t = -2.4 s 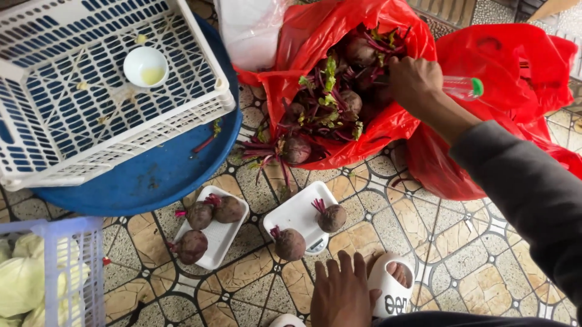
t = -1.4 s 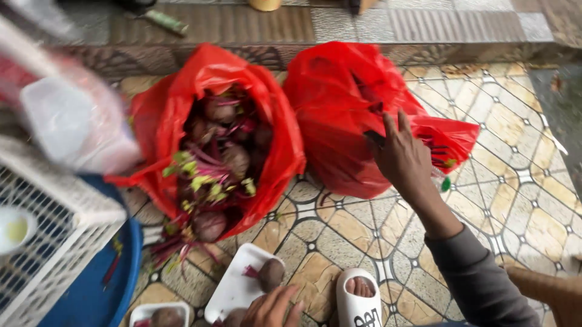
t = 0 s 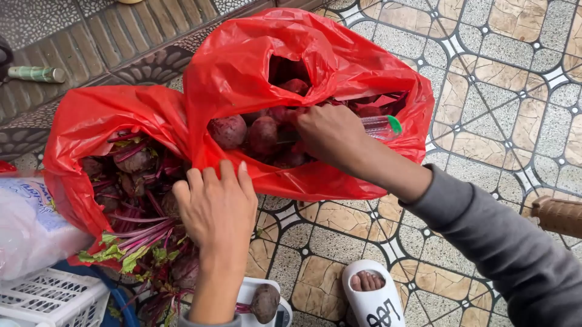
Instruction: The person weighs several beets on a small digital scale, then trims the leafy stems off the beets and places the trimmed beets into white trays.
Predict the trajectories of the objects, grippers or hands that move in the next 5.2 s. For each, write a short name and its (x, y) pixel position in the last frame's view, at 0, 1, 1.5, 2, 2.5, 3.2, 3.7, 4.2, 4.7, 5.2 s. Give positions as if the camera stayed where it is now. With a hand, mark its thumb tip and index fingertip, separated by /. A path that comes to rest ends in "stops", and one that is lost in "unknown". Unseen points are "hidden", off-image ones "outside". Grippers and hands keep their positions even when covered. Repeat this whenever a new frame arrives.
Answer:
clear utility knife with green cap: (375, 125) (405, 99) (347, 202) (201, 317) outside outside outside outside (211, 314) (182, 276)
red plastic bag of beets: (300, 104) (308, 121) stops
large beet with long root: hidden (310, 140) (245, 235) outside outside outside outside outside (157, 310) (128, 295)
left hand: (243, 165)/(225, 169) (317, 146)/(313, 106) (213, 230)/(255, 210) outside/(196, 303) outside outside outside outside (115, 303)/(152, 294) (86, 290)/(124, 284)
right hand: (304, 140)/(304, 129) (375, 132)/(365, 117) (330, 200)/(319, 189) (204, 320)/(208, 318) outside outside outside outside (157, 293)/(165, 306) (139, 254)/(139, 262)

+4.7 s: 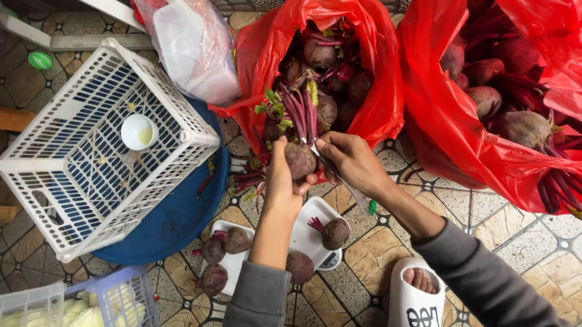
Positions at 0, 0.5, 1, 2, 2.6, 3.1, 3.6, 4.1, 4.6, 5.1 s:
clear utility knife with green cap: (350, 186) (339, 146) (316, 115) hidden (309, 128) (314, 130) (350, 175) (344, 178) (328, 128) (337, 140)
large beet with long root: (298, 161) (287, 135) (290, 137) (288, 138) (291, 145) (294, 145) (295, 143) (289, 140) (282, 143) (271, 158)
left hand: (284, 131)/(296, 149) (274, 107)/(283, 127) (276, 114)/(286, 130) (284, 117)/(278, 120) (283, 122)/(287, 129) (295, 118)/(293, 132) (299, 118)/(291, 130) (299, 125)/(282, 124) (298, 127)/(273, 127) (297, 151)/(263, 136)
right hand: (322, 143)/(318, 158) (323, 107)/(318, 113) (318, 112)/(317, 113) (314, 118)/(317, 126) (316, 128)/(314, 139) (317, 129)/(317, 140) (324, 134)/(320, 144) (321, 137)/(315, 146) (303, 127)/(318, 130) (347, 95)/(356, 66)

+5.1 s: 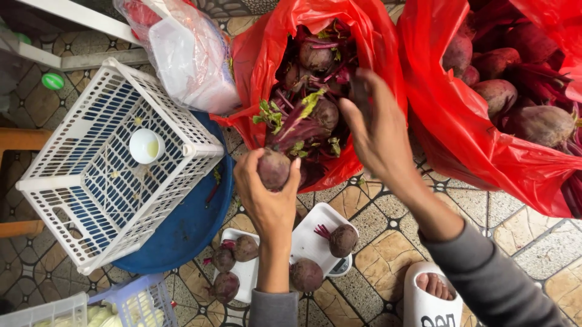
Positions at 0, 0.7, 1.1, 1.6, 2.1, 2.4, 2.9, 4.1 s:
clear utility knife with green cap: (341, 147) (356, 168) (356, 184) (356, 204) (354, 183) (352, 170) (349, 147) (335, 178)
large beet with long root: (274, 169) (289, 177) (293, 177) (289, 174) (298, 173) (306, 175) (308, 166) (304, 179)
left hand: (301, 160)/(264, 147) (320, 168)/(277, 164) (321, 173)/(294, 171) (305, 169)/(304, 165) (325, 172)/(286, 154) (342, 176)/(302, 154) (337, 176)/(301, 142) (318, 184)/(308, 169)
right hand: (350, 99)/(358, 67) (368, 149)/(362, 146) (329, 167)/(332, 166) (330, 163)/(325, 173) (329, 160)/(328, 161) (326, 161)/(326, 147) (352, 152)/(354, 150) (335, 167)/(339, 173)

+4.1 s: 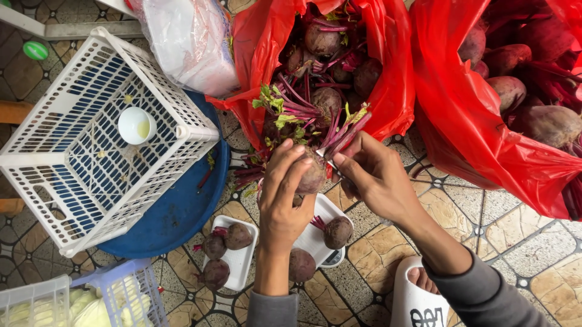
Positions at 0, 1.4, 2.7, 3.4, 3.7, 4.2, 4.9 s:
large beet with long root: (306, 171) (288, 176) (302, 196) (304, 212) (303, 205) (308, 197) (314, 195)
left hand: (318, 177)/(311, 160) (312, 180)/(274, 155) (298, 189)/(299, 169) (298, 188)/(305, 189) (296, 187)/(307, 182) (308, 167)/(316, 172) (316, 162)/(322, 162)
right hand: (338, 159)/(342, 166) (327, 166)/(327, 160) (320, 173)/(323, 164) (322, 189)/(318, 183) (321, 188)/(321, 181) (339, 169)/(335, 165) (329, 162)/(327, 159)

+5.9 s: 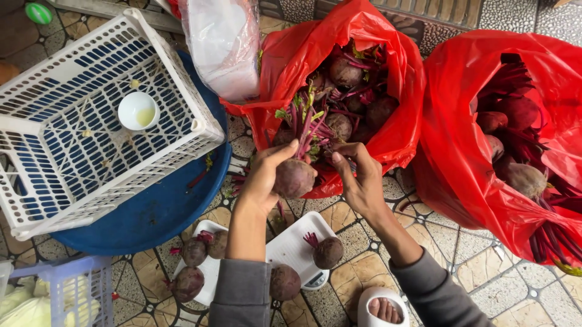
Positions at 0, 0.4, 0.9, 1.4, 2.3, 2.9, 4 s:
large beet with long root: (294, 178) (295, 184) (292, 190) (287, 180) (309, 145) (257, 233) (289, 243)
small beet with short pink stems: (327, 253) (327, 253) (327, 253) (327, 253) (327, 253) hidden (301, 231)
left hand: (302, 142)/(304, 146) (308, 148)/(310, 152) (308, 158)/(312, 158) (307, 149)/(309, 153) (307, 144)/(307, 135) (254, 204)/(257, 207) (251, 222)/(249, 216)
right hand: (332, 154)/(333, 152) (330, 150)/(331, 148) (324, 153)/(325, 152) (330, 146)/(331, 144) (318, 129)/(319, 131) (268, 260)/(264, 217) (291, 263)/(272, 233)

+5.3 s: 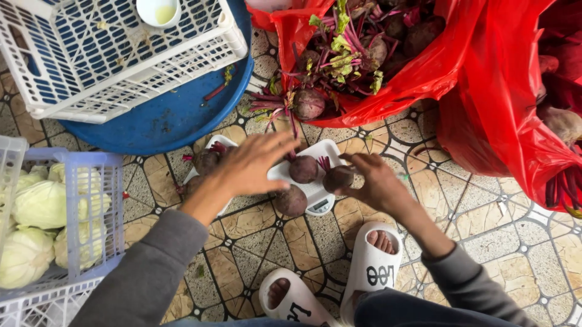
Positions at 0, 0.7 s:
small beet with short pink stems: (337, 179) (402, 48)
left hand: (287, 183)/(298, 140) (293, 209)/(316, 167)
right hand: (340, 188)/(340, 154) (387, 57)/(416, 41)

